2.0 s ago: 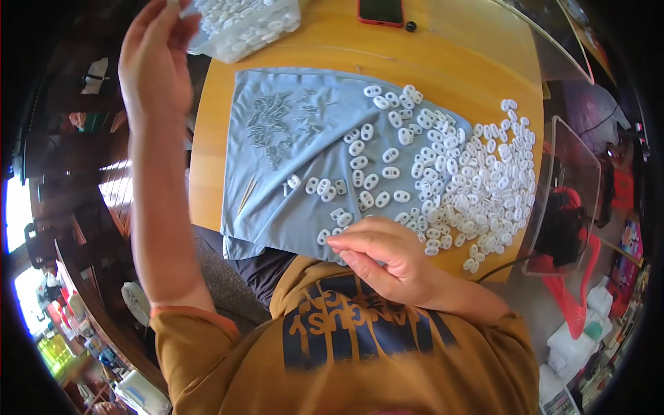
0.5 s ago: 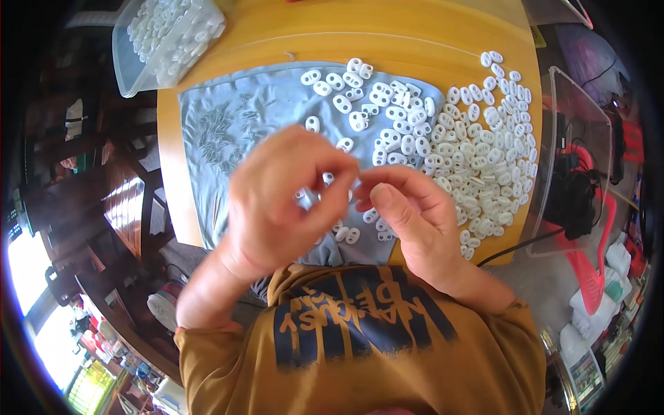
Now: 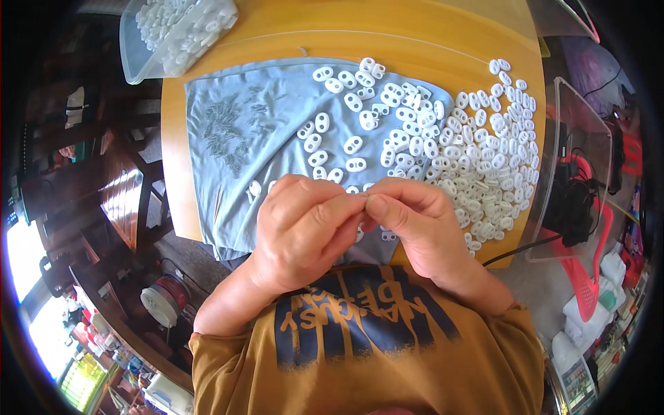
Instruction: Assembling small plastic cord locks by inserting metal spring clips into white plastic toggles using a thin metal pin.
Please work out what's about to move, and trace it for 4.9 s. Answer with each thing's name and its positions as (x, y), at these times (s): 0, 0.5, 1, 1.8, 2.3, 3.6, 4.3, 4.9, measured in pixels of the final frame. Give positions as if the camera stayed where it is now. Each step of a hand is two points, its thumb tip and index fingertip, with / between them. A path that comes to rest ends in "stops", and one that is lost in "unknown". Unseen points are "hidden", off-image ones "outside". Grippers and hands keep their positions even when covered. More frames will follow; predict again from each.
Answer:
white cord lock plunger: (365, 93) hidden hidden (350, 204) (351, 207) (361, 209) hidden hidden
small metal spring: hidden (366, 206) (384, 205) (366, 204) (366, 204) hidden hidden hidden
left hand: (350, 214)/(359, 195) (359, 110)/(359, 103) (357, 102)/(356, 100) (346, 209)/(352, 182) (348, 211)/(352, 186) (351, 219)/(355, 202) (323, 206)/(321, 192) (317, 207)/(316, 193)
right hand: (375, 204)/(358, 205) (378, 210)/(370, 209) (400, 205)/(389, 200) (382, 202)/(373, 196) (378, 204)/(372, 200) (372, 210)/(373, 209) (343, 205)/(347, 205) (336, 204)/(343, 197)

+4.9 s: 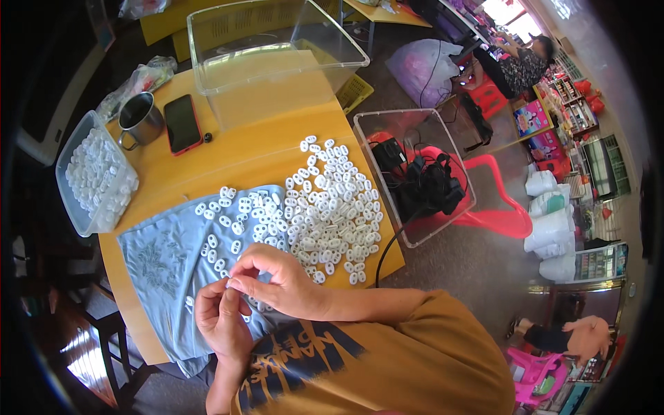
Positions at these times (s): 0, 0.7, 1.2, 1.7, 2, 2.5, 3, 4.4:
white cord lock plunger: hidden hidden (237, 293) (219, 308) (215, 313) (214, 312) (207, 313) (211, 300)
white oval cord lock housing: (200, 209) (200, 209) (200, 209) (200, 209) (200, 209) (200, 209) (193, 208) (222, 285)
small metal spring: hidden hidden hidden (225, 303) (220, 308) (219, 308) (213, 309) (217, 295)
left hand: (229, 290)/(226, 283) (229, 296)/(225, 290) (237, 301)/(234, 291) (219, 314)/(215, 304) (215, 320)/(210, 309) (214, 318)/(209, 307) (207, 319)/(201, 307) (207, 308)/(206, 295)
right hand: (236, 281)/(239, 275) (234, 292)/(243, 289) (238, 297)/(242, 290) (217, 258)/(216, 247) (188, 228)/(185, 222) (205, 202)/(205, 195) (200, 212)/(201, 205) (227, 284)/(212, 270)

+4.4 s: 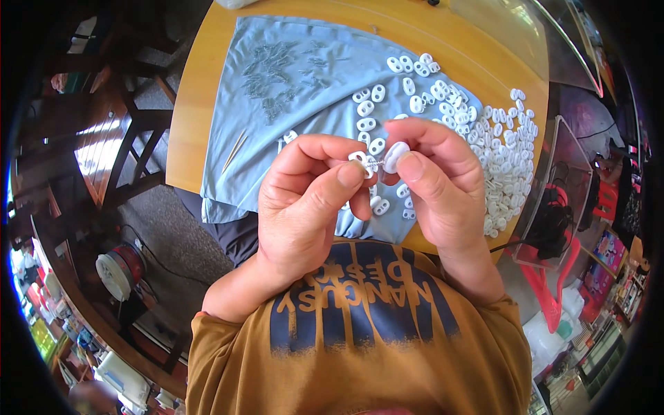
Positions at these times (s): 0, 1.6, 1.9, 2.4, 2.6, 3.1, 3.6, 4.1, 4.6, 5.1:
white cord lock plunger: (361, 163) (375, 167) (374, 168) (374, 171) (374, 173) (377, 175) (375, 174) (307, 178) (294, 173) (295, 174)
white oval cord lock housing: (395, 157) (408, 164) (395, 169) (394, 168) (393, 170) (393, 173) (404, 167) (383, 122) (377, 148) (376, 156)
small metal spring: (378, 163) (392, 168) hidden hidden hidden hidden hidden hidden hidden hidden
left hand: (348, 171)/(357, 151) (369, 179)/(371, 155) (370, 182)/(372, 159) (368, 188)/(372, 159) (370, 189)/(374, 161) (372, 190)/(376, 164) (369, 189)/(373, 163) (307, 190)/(302, 173) (284, 185)/(286, 169) (241, 151)/(237, 149)
right hand: (404, 161)/(394, 127) (413, 169)/(412, 145) (397, 174)/(399, 152) (399, 173)/(397, 148) (398, 177)/(394, 150) (397, 186)/(392, 149) (405, 184)/(403, 145) (388, 133)/(380, 111) (383, 157)/(374, 130) (390, 156)/(369, 137)

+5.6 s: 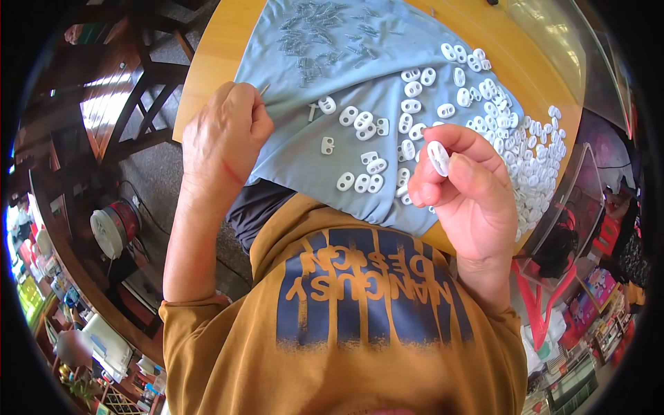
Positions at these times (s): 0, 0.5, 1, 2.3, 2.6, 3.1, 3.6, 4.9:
white oval cord lock housing: (439, 159) (436, 151) (442, 155) (431, 166) (427, 165) (429, 168) (429, 167) (416, 170)
thin toothpick-like pin: (264, 90) (260, 90) (261, 91) (401, 170) (397, 168) (392, 165) (390, 160) (354, 175)
left hand: (255, 110)/(250, 105) (255, 109)/(251, 102) (250, 104)/(246, 101) (370, 171)/(394, 164) (371, 169)/(395, 162) (365, 169)/(387, 155) (370, 162)/(388, 151) (372, 181)/(381, 172)
right hand: (458, 165)/(426, 134) (454, 153)/(424, 126) (463, 153)/(431, 128) (456, 171)/(420, 143) (446, 175)/(421, 141) (437, 184)/(428, 143) (428, 188)/(428, 143) (433, 173)/(412, 147)

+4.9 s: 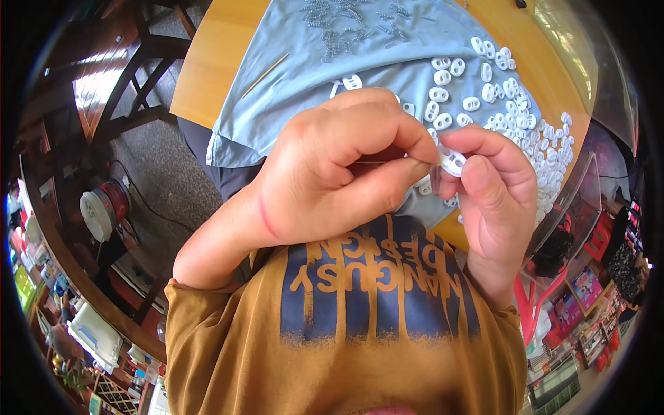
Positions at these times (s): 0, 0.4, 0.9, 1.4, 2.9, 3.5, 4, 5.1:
white oval cord lock housing: (452, 162) (462, 169) (461, 165) (461, 163) (461, 174) (451, 172) (449, 171) (439, 172)
thin toothpick-like pin: (394, 162) (415, 167) (410, 167) (416, 170) (402, 173) (400, 173) hidden hidden
left hand: (403, 169)/(416, 161) (423, 174)/(430, 160) (398, 171)/(414, 160) (408, 169)/(428, 162) (406, 178)/(416, 166) (406, 178)/(421, 167) (404, 169)/(427, 147) (405, 164)/(420, 155)
right hand: (472, 168)/(448, 138) (489, 169)/(458, 149) (484, 169)/(462, 146) (471, 171)/(462, 143) (467, 185)/(470, 161) (454, 184)/(459, 160) (447, 186)/(459, 149) (440, 181)/(447, 151)

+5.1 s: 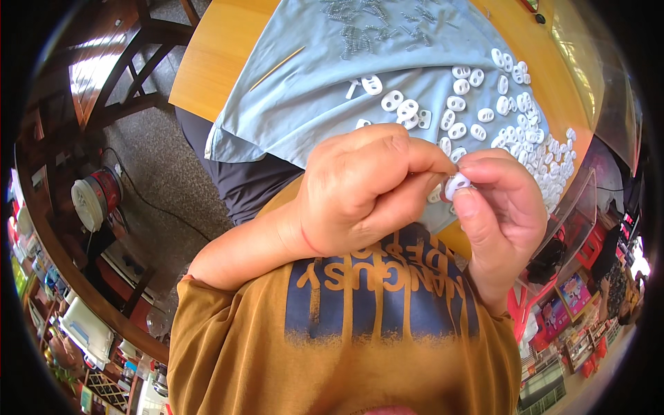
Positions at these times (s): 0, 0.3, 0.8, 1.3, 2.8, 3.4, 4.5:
white oval cord lock housing: (458, 186) (465, 188) (451, 181) (474, 151) (480, 144) stops
small metal spring: hidden (450, 190) (438, 181) (417, 183) (497, 229) (474, 219) hidden
thin toothpick-like pin: hidden (416, 182) (412, 173) (394, 177) hidden (279, 67) (279, 67)
left hand: (423, 174)/(441, 167) (425, 186)/(439, 181) (415, 179)/(427, 175) (395, 180)/(405, 175) (315, 66)/(308, 29) (381, 156)/(402, 141) (417, 170)/(420, 154)
right hand: (457, 195)/(469, 166) (465, 192)/(470, 164) (455, 184)/(449, 168) (472, 157)/(479, 143) (493, 234)/(502, 216) (473, 225)/(479, 212) (447, 210)/(446, 201)

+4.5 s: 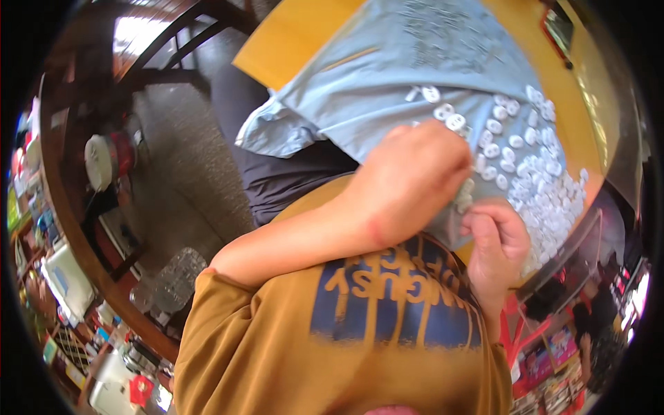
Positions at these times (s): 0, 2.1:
left hand: (455, 176)/(460, 161) (469, 190)/(469, 178)
right hand: (475, 219)/(475, 210) (484, 207)/(483, 196)

